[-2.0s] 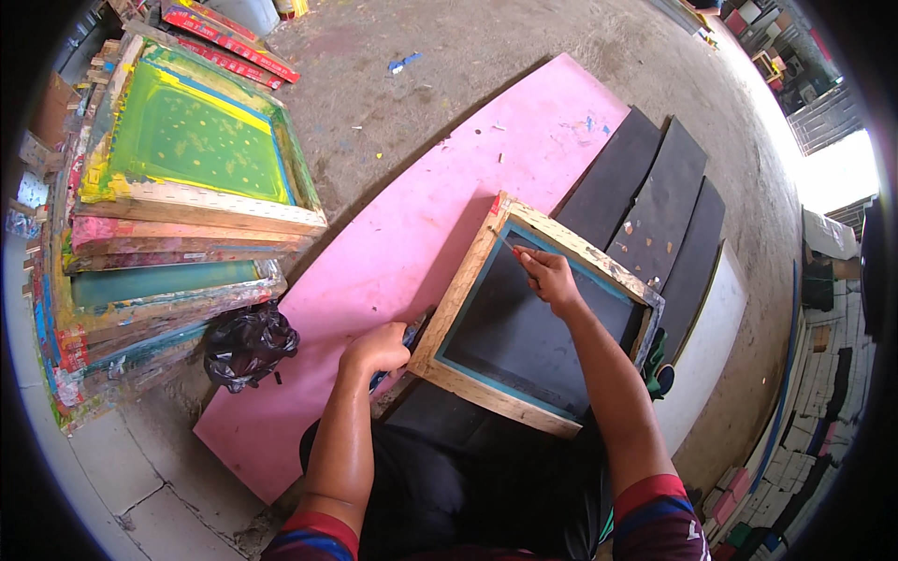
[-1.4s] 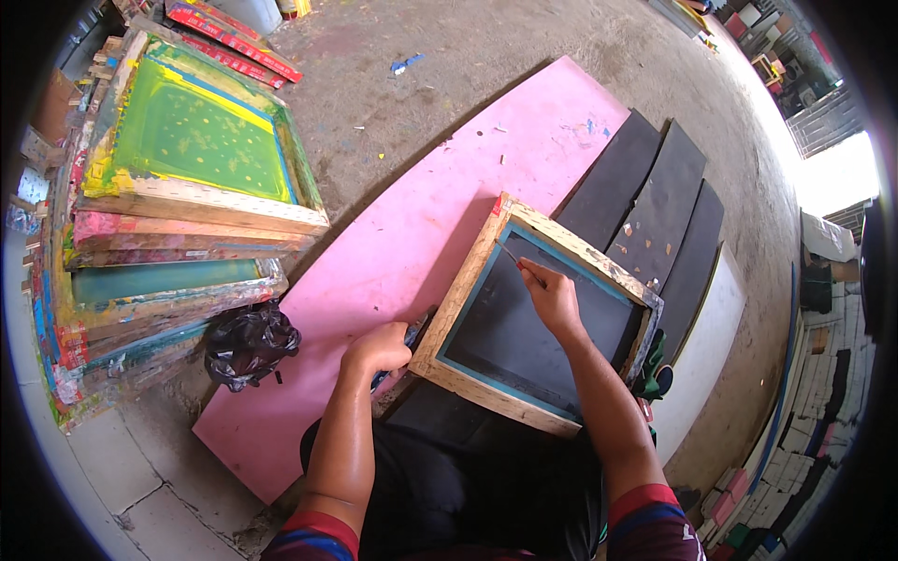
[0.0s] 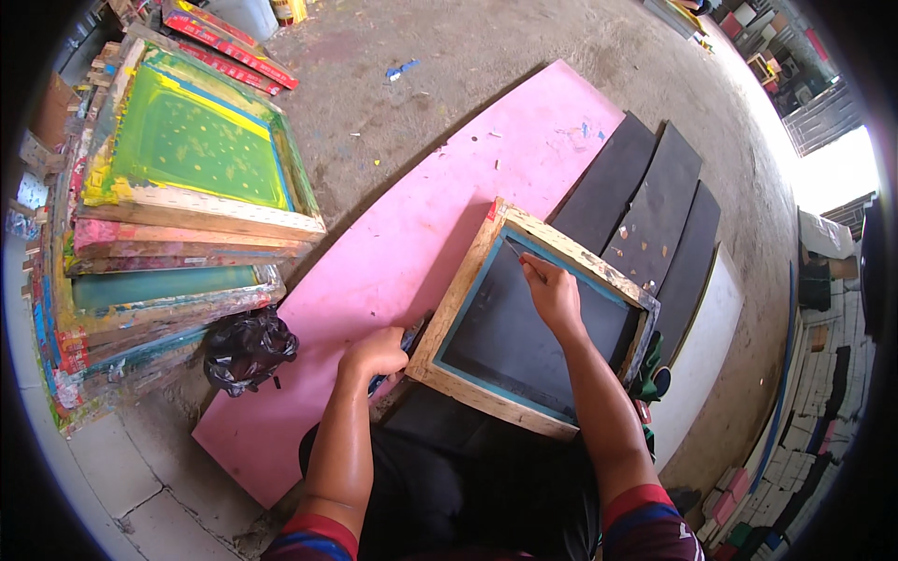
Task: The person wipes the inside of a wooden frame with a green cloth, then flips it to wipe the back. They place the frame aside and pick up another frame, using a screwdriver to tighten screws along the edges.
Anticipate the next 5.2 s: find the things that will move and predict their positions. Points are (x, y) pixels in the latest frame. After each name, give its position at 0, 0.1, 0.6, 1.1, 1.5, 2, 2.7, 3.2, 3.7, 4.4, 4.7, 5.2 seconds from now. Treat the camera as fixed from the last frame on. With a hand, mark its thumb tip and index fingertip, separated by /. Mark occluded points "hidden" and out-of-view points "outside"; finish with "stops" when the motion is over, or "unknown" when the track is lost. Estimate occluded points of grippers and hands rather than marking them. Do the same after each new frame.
red and black screwdriver: (522, 258) (522, 257) (520, 252) (515, 254) (515, 255) (521, 244) (518, 242) (520, 241) (520, 239) (524, 241) (520, 231) (522, 233)
right hand: (524, 267)/(523, 259) (525, 262)/(525, 253) (522, 259)/(520, 249) (521, 256)/(514, 257) (523, 253)/(513, 251) (523, 248)/(522, 238) (519, 248)/(519, 237) (521, 243)/(519, 231) (522, 240)/(519, 225) (526, 246)/(525, 237) (523, 242)/(525, 230) (523, 236)/(522, 225)

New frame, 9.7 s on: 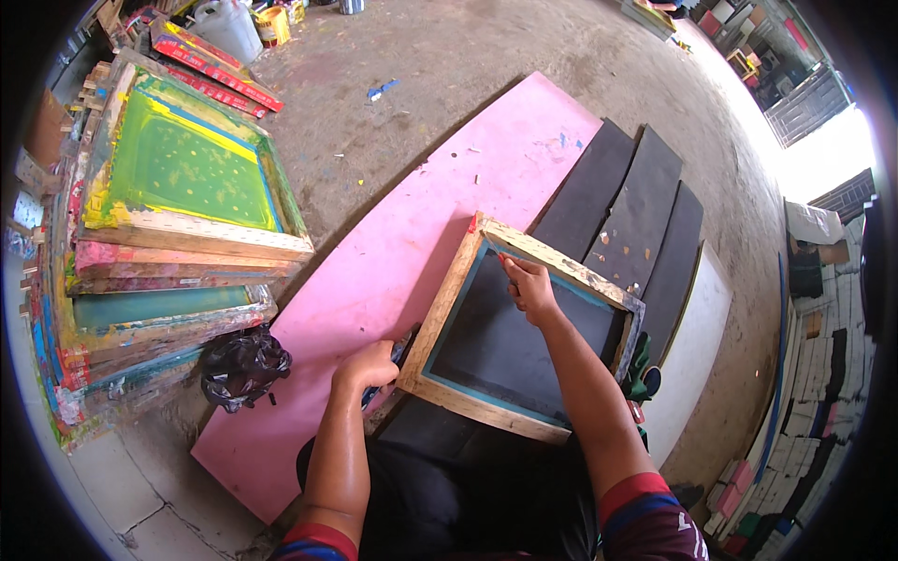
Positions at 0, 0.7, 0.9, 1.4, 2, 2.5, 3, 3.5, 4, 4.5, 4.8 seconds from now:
wooden screen frame with dark mesh and blue border: (522, 332) (522, 332) (522, 332) (535, 338) (521, 334) (508, 305) (499, 314) (514, 315) (518, 320) (539, 320) (536, 326)
red and black screwdriver: (502, 259) (521, 287) (539, 321) (590, 369) (606, 362) (606, 285) (588, 337) (587, 343) (597, 328) (612, 341) (603, 343)
blue-handled pliers: (398, 351) (399, 330) (403, 310) (419, 311) (383, 322) (397, 353) (368, 285) (385, 281) (401, 348) (393, 327) (397, 339)
left hand: (391, 371)/(392, 364) (384, 347)/(390, 341) (412, 328)/(401, 317) (432, 338)/(407, 309) (401, 346)/(378, 317) (411, 369)/(384, 355) (403, 295)/(359, 290) (409, 302)/(376, 289) (437, 355)/(396, 343) (408, 337)/(397, 338) (415, 354)/(405, 350)
right hand: (510, 259)/(504, 256) (513, 289)/(513, 289) (524, 325)/(531, 328) (577, 378)/(598, 369) (601, 378)/(607, 379) (604, 293)/(607, 293) (577, 340)/(606, 334) (573, 349)/(604, 334) (589, 335)/(620, 323) (591, 352)/(606, 353) (593, 361)/(601, 348)

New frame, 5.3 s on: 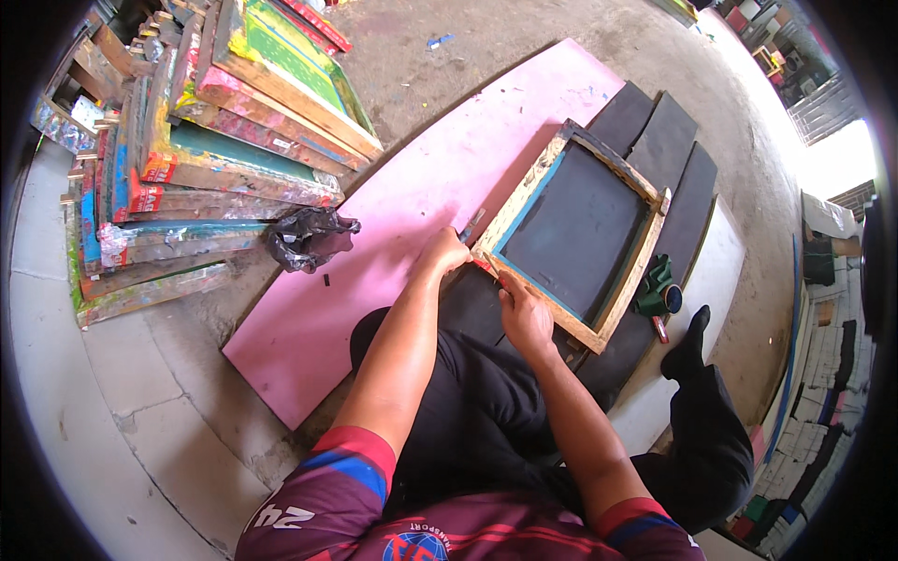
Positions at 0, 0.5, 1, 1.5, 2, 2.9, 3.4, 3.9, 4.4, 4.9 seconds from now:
right hand: (501, 294)/(504, 274) (506, 282)/(504, 270) (505, 288)/(502, 274) (500, 297)/(498, 273) (487, 319)/(492, 279) (486, 303)/(489, 284) (484, 296)/(489, 279) (493, 293)/(488, 284) (502, 306)/(504, 285) (501, 314)/(499, 284)

